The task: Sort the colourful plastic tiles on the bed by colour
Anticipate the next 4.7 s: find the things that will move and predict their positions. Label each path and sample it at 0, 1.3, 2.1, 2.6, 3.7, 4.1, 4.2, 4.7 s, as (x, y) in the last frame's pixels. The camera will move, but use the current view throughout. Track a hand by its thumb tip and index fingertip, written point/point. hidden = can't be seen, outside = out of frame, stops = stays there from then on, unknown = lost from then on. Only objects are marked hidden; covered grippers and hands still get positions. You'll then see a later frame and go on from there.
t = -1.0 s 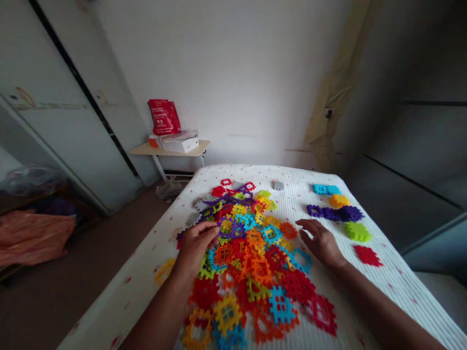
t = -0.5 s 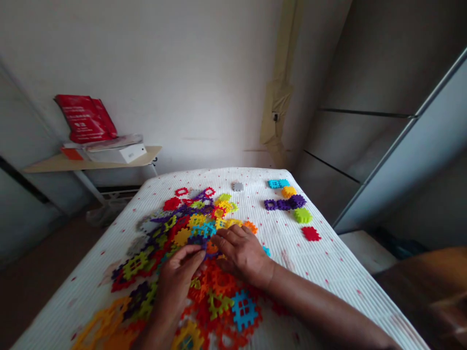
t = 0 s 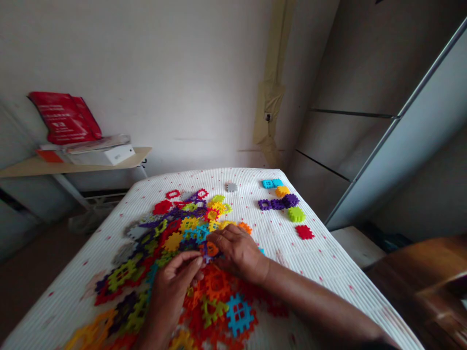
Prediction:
purple open-frame tile: (209, 252) (265, 203) stops
purple window tile: (188, 246) (188, 246) (188, 246) (190, 249) (227, 255) (227, 260) (228, 262) (244, 240)
left hand: (201, 257)/(198, 255) (200, 258)/(199, 258) (167, 256)/(170, 249) (180, 251)/(182, 250) (212, 260)/(218, 262) (211, 261)/(219, 263) (212, 262)/(221, 264) (216, 260)/(223, 258)
right hand: (217, 256)/(209, 235) (269, 208)/(260, 196) (255, 232)/(251, 232) (254, 230)/(252, 233) (240, 263)/(232, 239) (237, 270)/(223, 246) (238, 273)/(221, 248) (252, 248)/(240, 224)

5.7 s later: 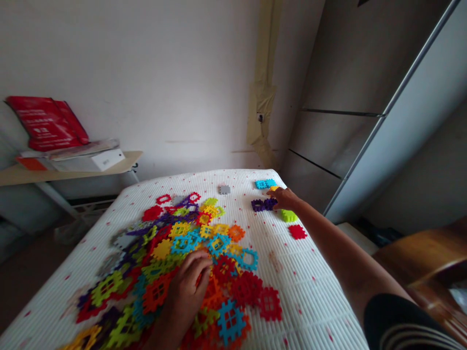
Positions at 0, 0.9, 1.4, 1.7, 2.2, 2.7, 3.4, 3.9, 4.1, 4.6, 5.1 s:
lime green window tile: (108, 287) (108, 287) (108, 287) (105, 288) (104, 286) (104, 283) (145, 263) (207, 259) (208, 263) (209, 267) (275, 216)
left hand: (207, 267)/(213, 267) (183, 268)/(189, 265) (95, 308)/(91, 285) (105, 302)/(105, 275) (111, 294)/(105, 272) (111, 287)/(101, 272) (150, 273)/(135, 251) (204, 270)/(201, 249) (205, 272)/(202, 252) (209, 275)/(206, 252) (205, 271)/(206, 249)
right hand: (274, 208)/(267, 194) (251, 237)/(244, 232) (248, 240)/(245, 239) (248, 239)/(245, 238) (248, 236)/(246, 239) (243, 242)/(242, 245) (242, 241)/(240, 244) (240, 249)/(237, 240) (219, 279)/(212, 257) (214, 279)/(207, 261) (280, 221)/(270, 202)

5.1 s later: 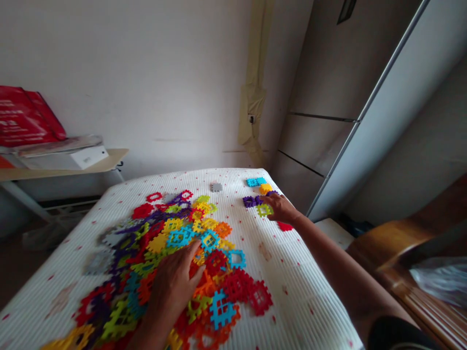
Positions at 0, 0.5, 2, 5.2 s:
left hand: (199, 263)/(200, 242) (197, 262)/(199, 244) (197, 347)/(205, 292) (23, 330)/(37, 321)
right hand: (269, 215)/(260, 198) (271, 217)/(261, 201) (244, 310)/(234, 268) (239, 239)/(235, 239)

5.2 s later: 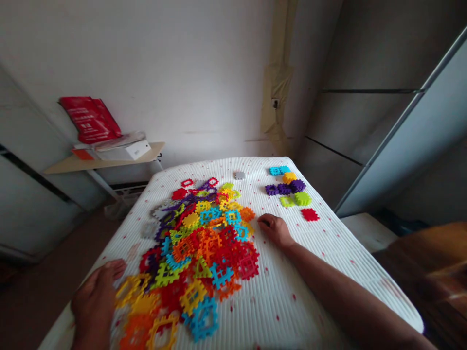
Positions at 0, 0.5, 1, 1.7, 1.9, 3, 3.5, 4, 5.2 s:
solid yellow tile: (191, 222) (191, 222) (191, 222) (191, 222) (191, 222) hidden (209, 210) (229, 214) (289, 174)
left hand: (115, 267)/(122, 263) (118, 266)/(125, 262) (121, 264)/(129, 261) (154, 245)/(155, 241) (184, 226)/(184, 222) unknown
right hand: (262, 223)/(258, 224) (263, 224)/(258, 224) (260, 228)/(256, 225) (258, 231)/(253, 228) (259, 231)/(253, 227) (258, 230)/(253, 228) (256, 227)/(252, 223) (232, 226)/(228, 205) (293, 178)/(286, 170)

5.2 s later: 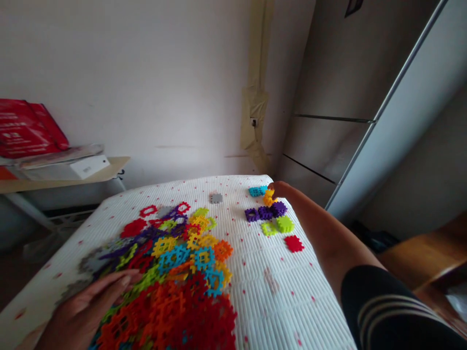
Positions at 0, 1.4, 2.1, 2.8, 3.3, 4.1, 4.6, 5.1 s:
light blue open-frame tile: (204, 258) (204, 258) (204, 258) (203, 266) (211, 263) (208, 262) (208, 258) (242, 192)
left hand: (125, 273)/(135, 272) (133, 273)/(145, 267) (178, 275)/(187, 269) (185, 274)/(186, 275) (205, 265)/(205, 264) (201, 257)/(199, 246) (202, 253)/(197, 238) (160, 281)/(163, 269)
right hand: (273, 200)/(267, 191) (252, 207)/(246, 199) (227, 244)/(225, 246) (217, 274)/(205, 256) (231, 247)/(224, 241) (214, 272)/(202, 252) (215, 264)/(200, 246) (245, 198)/(239, 181)

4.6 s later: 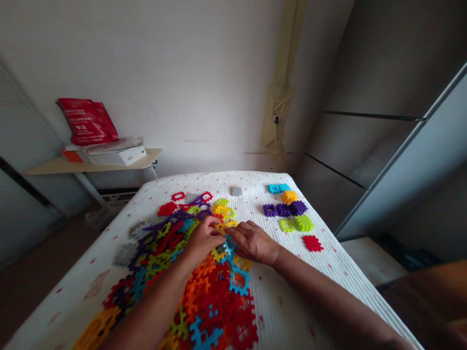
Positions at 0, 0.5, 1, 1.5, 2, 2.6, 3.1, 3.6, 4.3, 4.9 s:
light blue open-frame tile: (230, 242) (262, 187) stops
light blue open-frame tile: (239, 281) (239, 281) (239, 281) (239, 281) (239, 281) (240, 284) (232, 262) (226, 241) (260, 187) (260, 188)
left hand: (225, 237)/(220, 223) (190, 254)/(192, 246) (191, 256)/(192, 249) (188, 256)/(194, 250) (224, 249)/(226, 241) (241, 294)/(241, 278) (228, 255)/(234, 248) (223, 235)/(220, 219) (191, 231)/(185, 218) (189, 234)/(185, 222)
right hand: (235, 249)/(224, 230) (264, 193)/(260, 176) (264, 193)/(258, 181) (258, 196)/(250, 183) (249, 232)/(243, 229) (249, 231)/(244, 228) (252, 230)/(247, 225) (229, 248)/(220, 229) (265, 192)/(259, 179) (264, 193)/(257, 185)

